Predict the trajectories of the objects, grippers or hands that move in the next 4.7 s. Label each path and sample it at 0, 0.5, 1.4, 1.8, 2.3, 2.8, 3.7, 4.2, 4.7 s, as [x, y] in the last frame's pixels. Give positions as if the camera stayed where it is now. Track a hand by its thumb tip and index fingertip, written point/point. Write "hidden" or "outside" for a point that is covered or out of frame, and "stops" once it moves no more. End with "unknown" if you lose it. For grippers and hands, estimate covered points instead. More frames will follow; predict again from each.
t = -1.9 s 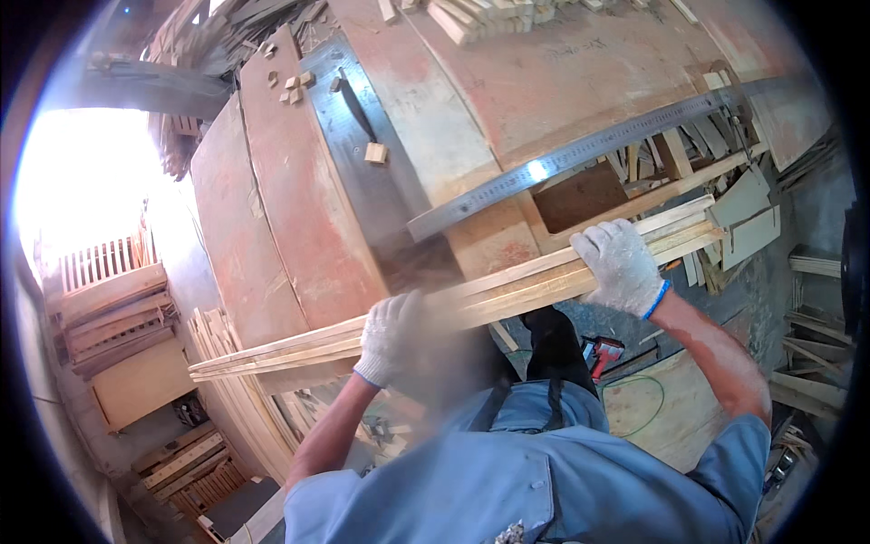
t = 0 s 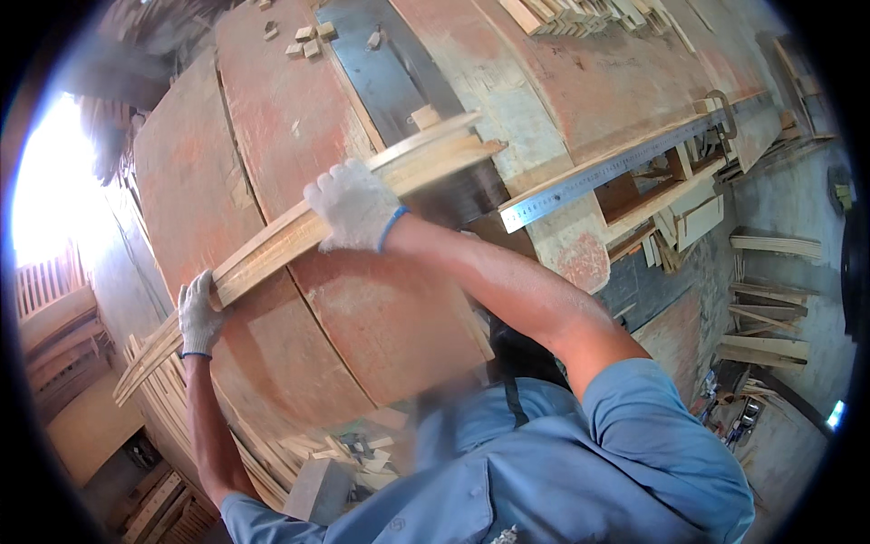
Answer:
bundle of long wooden strips: [279, 245] [282, 236] [277, 209] [277, 196] [271, 188] [252, 175] [347, 245] [354, 252] [357, 256]
left hand: [224, 307]/[209, 271] [228, 297]/[213, 258] [212, 271]/[203, 233] [210, 265]/[201, 226] [210, 257]/[200, 221] [209, 246]/[196, 216] [305, 280]/[297, 239] [305, 285]/[296, 241] [304, 289]/[292, 248]
right hand: [329, 241]/[327, 202] [339, 230]/[337, 191] [327, 204]/[325, 164] [323, 191]/[323, 151] [319, 179]/[310, 134] [303, 149]/[298, 116] [510, 135]/[505, 106] [476, 125]/[468, 119] [461, 38]/[466, 24]

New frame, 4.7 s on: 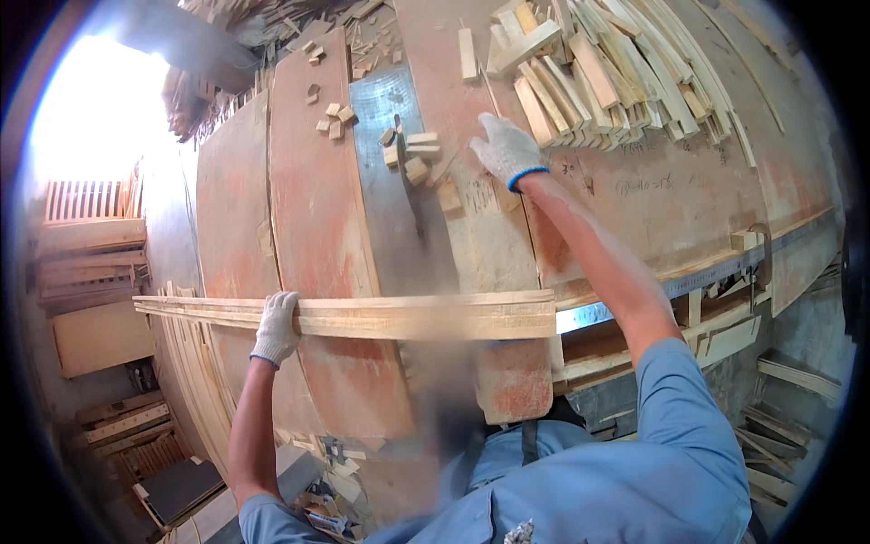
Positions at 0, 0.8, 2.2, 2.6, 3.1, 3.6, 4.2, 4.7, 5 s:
bundle of long wooden strips: [347, 317] [343, 323] [344, 312] [340, 312] [337, 288] [333, 290] [334, 279] [328, 266] [330, 258]
short wooden slat: [468, 54] [480, 82] [510, 58] hidden hidden hidden hidden hidden hidden
left hand: [299, 330]/[296, 297] [301, 328]/[302, 298] [301, 321]/[303, 292] [296, 320]/[302, 290] [301, 306]/[299, 276] [304, 308]/[298, 281] [291, 305]/[285, 272] [275, 292]/[272, 262] [274, 287]/[271, 257]
right hand: [471, 141]/[483, 121] [486, 107]/[498, 100] [541, 66]/[531, 56] [503, 295]/[508, 266] [498, 247]/[505, 235] [499, 249]/[504, 228] [475, 289]/[494, 252] [458, 276]/[471, 242] [454, 268]/[473, 232]

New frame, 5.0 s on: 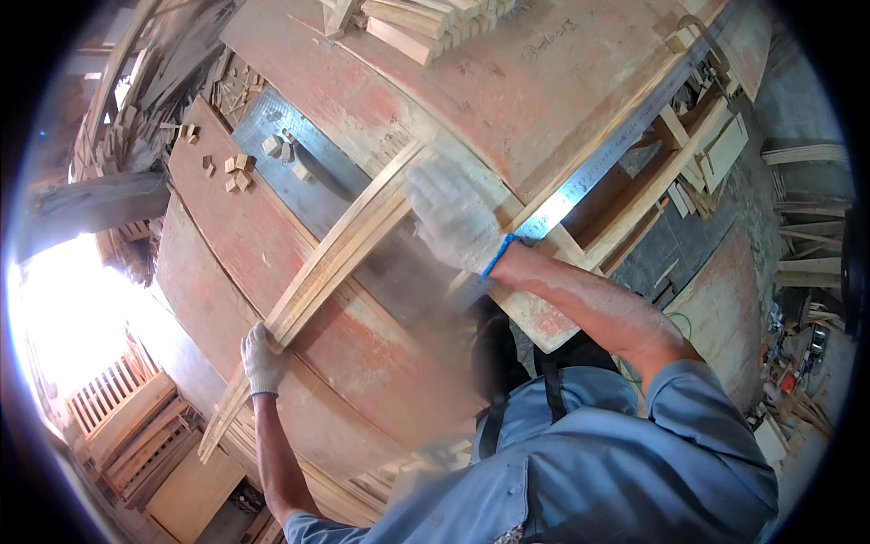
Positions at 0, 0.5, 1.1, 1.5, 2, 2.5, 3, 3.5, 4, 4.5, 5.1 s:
bundle of long wooden strips: [307, 292] [302, 284] [292, 293] [287, 286] [274, 271] [244, 284] [290, 336] [301, 317] [306, 304] [313, 307] [321, 283]
bunch of short wooden slats: hidden hidden hidden hidden hidden [395, 10] [360, 28] hidden hidden hidden hidden
left hand: [285, 350]/[265, 326] [282, 343]/[265, 325] [281, 340]/[264, 317] [277, 335]/[256, 309] [259, 322]/[245, 299] [247, 326]/[219, 306] [288, 351]/[259, 331] [341, 301]/[311, 277] [322, 323]/[289, 280] [325, 332]/[292, 297] [310, 335]/[279, 303]
right hand: [416, 227]/[411, 183] [412, 212]/[398, 173] [427, 173]/[393, 137] [422, 160]/[384, 127] [410, 147]/[376, 117] [415, 40]/[455, 3] [427, 284]/[404, 226] [450, 246]/[422, 194] [461, 211]/[431, 173] [444, 198]/[427, 145] [448, 193]/[447, 155]

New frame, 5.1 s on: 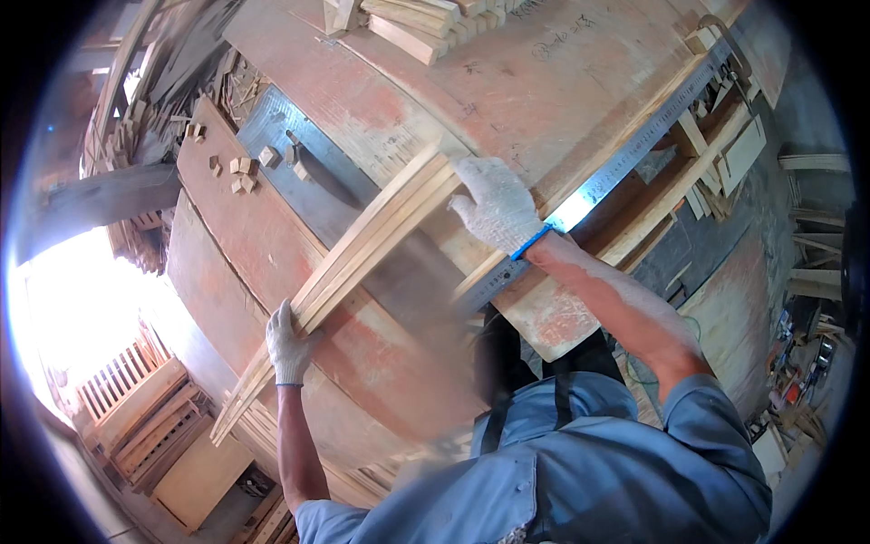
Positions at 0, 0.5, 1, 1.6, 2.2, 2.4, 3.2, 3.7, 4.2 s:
bundle of long wooden strips: [326, 286] [319, 283] [319, 279] [308, 289] [303, 288] [298, 286] [259, 289] [290, 346] [317, 329]
bunch of short wooden slats: hidden hidden hidden hidden hidden hidden [361, 122] outside hidden
left hand: [317, 333]/[287, 301] [311, 331]/[282, 300] [308, 332]/[280, 301] [306, 327]/[283, 300] [309, 320]/[281, 290] [302, 317]/[277, 286] [275, 301]/[243, 277] [311, 348]/[285, 323] [361, 316]/[326, 280]
right hand: [454, 198]/[453, 160] [446, 191]/[440, 155] [439, 189]/[433, 154] [409, 190]/[382, 145] [429, 181]/[399, 145] [415, 168]/[398, 145] [388, 146]/[402, 102] [412, 181]/[389, 135] [468, 262]/[433, 206]

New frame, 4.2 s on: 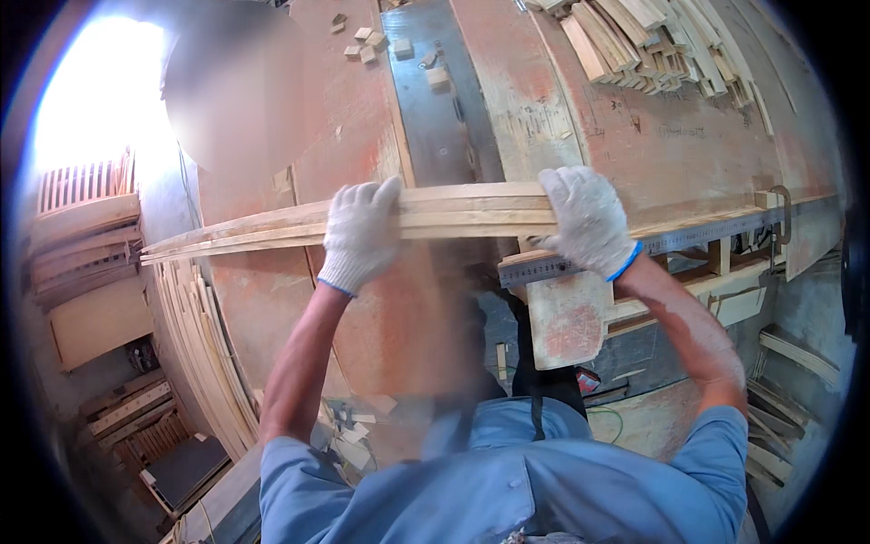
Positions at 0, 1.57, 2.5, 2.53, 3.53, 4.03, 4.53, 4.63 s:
bundle of long wooden strips: [356, 219] [388, 173] [354, 165] [355, 163] [314, 144] [311, 151] [358, 226] [369, 216]
left hand: [398, 235]/[395, 180] [340, 214]/[328, 162] [344, 200]/[335, 145] [343, 199]/[335, 145] [340, 157]/[326, 112] [336, 164]/[323, 117] [400, 249]/[398, 190] [408, 233]/[406, 176]
right hand: [538, 241]/[547, 177] [544, 170]/[553, 155] [528, 151]/[525, 108] [528, 151]/[526, 108] [543, 64]/[580, 56] [556, 71]/[571, 59] [530, 235]/[539, 219] [546, 213]/[554, 195]

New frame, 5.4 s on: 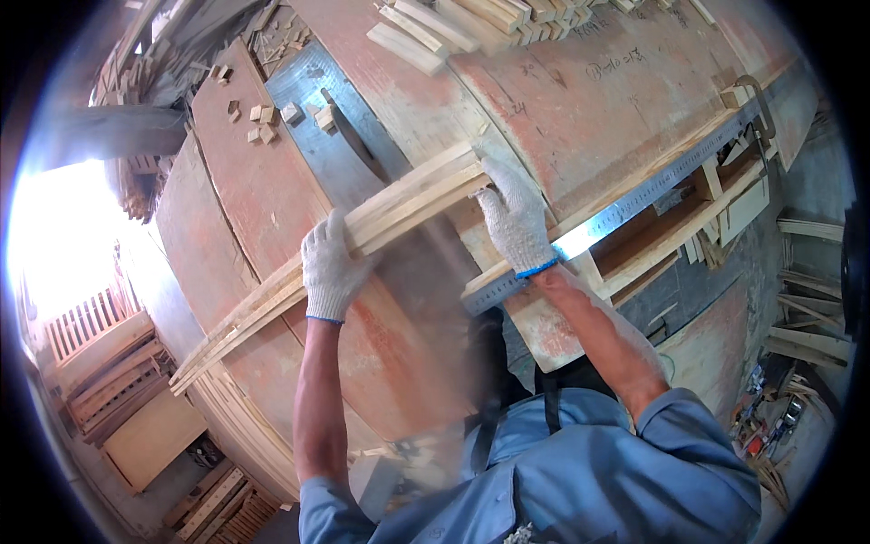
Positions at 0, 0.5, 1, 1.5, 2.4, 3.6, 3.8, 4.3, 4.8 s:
bundle of long wooden strips: [329, 252] [329, 248] [336, 244] [337, 239] [293, 263] [278, 235] [246, 237] [277, 283] [317, 311]
bunch of short wooden slats: hidden hidden hidden hidden hidden hidden [400, 110] [440, 9] [440, 21]
left hand: [374, 255]/[338, 208] [371, 258]/[336, 211] [376, 253]/[339, 208] [374, 246]/[343, 203] [327, 274]/[287, 234] [309, 241]/[275, 211] [282, 222]/[251, 200] [324, 279]/[292, 244] [380, 302]/[350, 263]
right hand: [484, 189]/[484, 159] [487, 188]/[484, 159] [488, 183]/[488, 158] [481, 181]/[487, 153] [446, 168]/[431, 134] [422, 142]/[421, 100] [416, 126]/[431, 89] [456, 30]/outside [469, 301]/[454, 242]

